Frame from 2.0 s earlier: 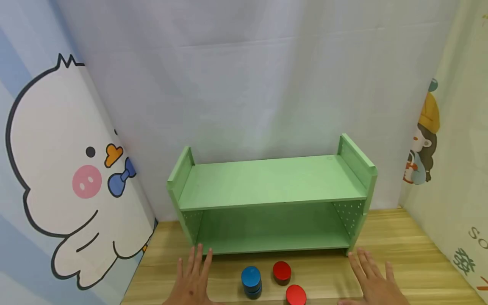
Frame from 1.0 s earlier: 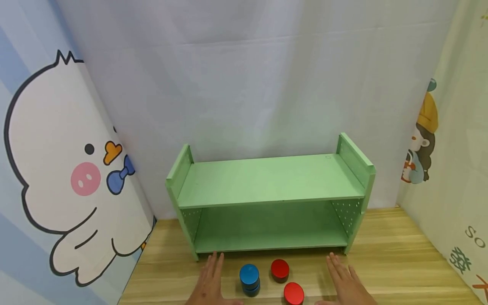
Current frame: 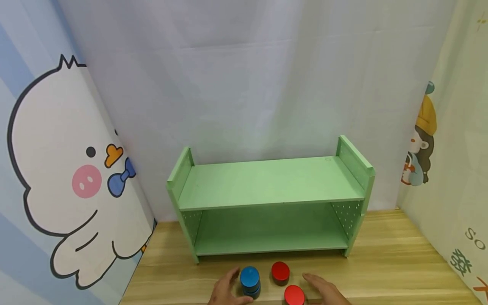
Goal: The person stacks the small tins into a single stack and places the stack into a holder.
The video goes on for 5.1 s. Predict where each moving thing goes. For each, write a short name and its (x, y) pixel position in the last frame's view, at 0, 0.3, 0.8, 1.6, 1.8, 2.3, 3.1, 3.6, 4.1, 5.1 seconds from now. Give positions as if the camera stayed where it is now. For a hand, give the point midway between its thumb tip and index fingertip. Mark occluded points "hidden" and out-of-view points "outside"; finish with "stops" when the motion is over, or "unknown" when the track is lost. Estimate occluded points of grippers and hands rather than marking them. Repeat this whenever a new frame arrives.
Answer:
red round tin: (294, 297) (294, 297) (295, 296) (292, 295) (292, 293) (287, 285) (274, 270) (263, 269) (256, 269) (250, 271)
right hand: (297, 282) (295, 284) (292, 285) (290, 285) (288, 282) (283, 274) (270, 260) (260, 259) (253, 259) (247, 260)

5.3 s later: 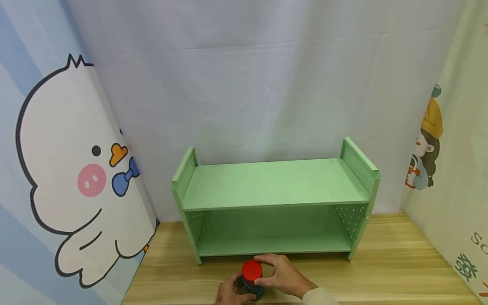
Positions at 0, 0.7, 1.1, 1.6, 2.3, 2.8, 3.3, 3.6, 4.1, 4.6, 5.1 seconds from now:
red round tin: (283, 273) (283, 273) (283, 273) (283, 273) (284, 275) (284, 275) (283, 274) (283, 272) (282, 268) (278, 265) (275, 259)
right hand: (250, 262) (261, 261) (271, 260) (278, 262) (278, 266) (277, 267) (278, 266) (278, 264) (276, 259) (273, 255) (271, 250)

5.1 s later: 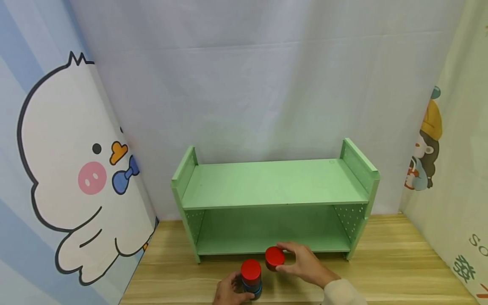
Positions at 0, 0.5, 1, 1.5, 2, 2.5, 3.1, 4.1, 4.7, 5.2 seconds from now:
red round tin: (274, 258) (271, 256) (264, 257) (257, 260) (252, 263) stops
right hand: (270, 249) (267, 247) (261, 248) (253, 251) (249, 254) (248, 254) (255, 261) (251, 275) stops

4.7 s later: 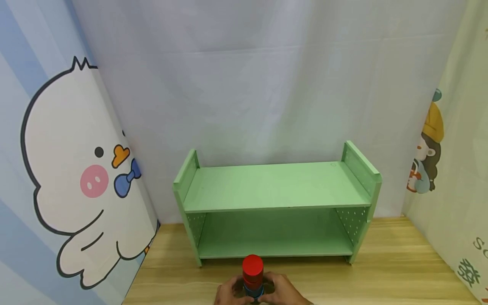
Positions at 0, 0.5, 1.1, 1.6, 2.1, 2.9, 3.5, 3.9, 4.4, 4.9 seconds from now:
stacked blue round tins: (254, 293) (256, 293) (262, 289) (267, 284) (269, 278) (270, 268) (272, 259) (273, 254) (273, 243) (273, 225)
red round tin: (253, 282) (256, 281) (262, 278) (266, 272) (269, 265) (270, 254) (271, 244) (272, 238) (273, 225) (273, 207)
red round tin: (253, 268) (255, 266) (261, 262) (267, 256) (269, 249) (269, 236) (272, 226) (272, 218) (273, 205) (273, 186)
left hand: (249, 279) (250, 280) (257, 277) (260, 272) (263, 266) (264, 256) (266, 249) (266, 243) (267, 233) (267, 217)
right hand: (252, 280) (253, 279) (259, 277) (263, 270) (266, 266) (268, 257) (269, 249) (269, 244) (270, 235) (271, 219)

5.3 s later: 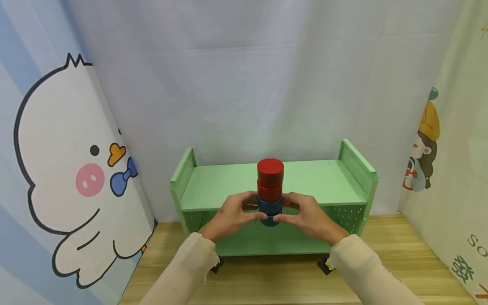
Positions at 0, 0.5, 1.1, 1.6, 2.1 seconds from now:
stacked blue round tins: (270, 211) (270, 201) (269, 192) (268, 189) (268, 186)
red round tin: (269, 192) (270, 183) (269, 176) (268, 171) (268, 168)
red round tin: (270, 172) (272, 164) (270, 157) (269, 153) (269, 150)
left hand: (263, 203) (264, 193) (262, 185) (261, 181) (261, 178)
right hand: (268, 207) (269, 197) (267, 188) (266, 183) (267, 181)

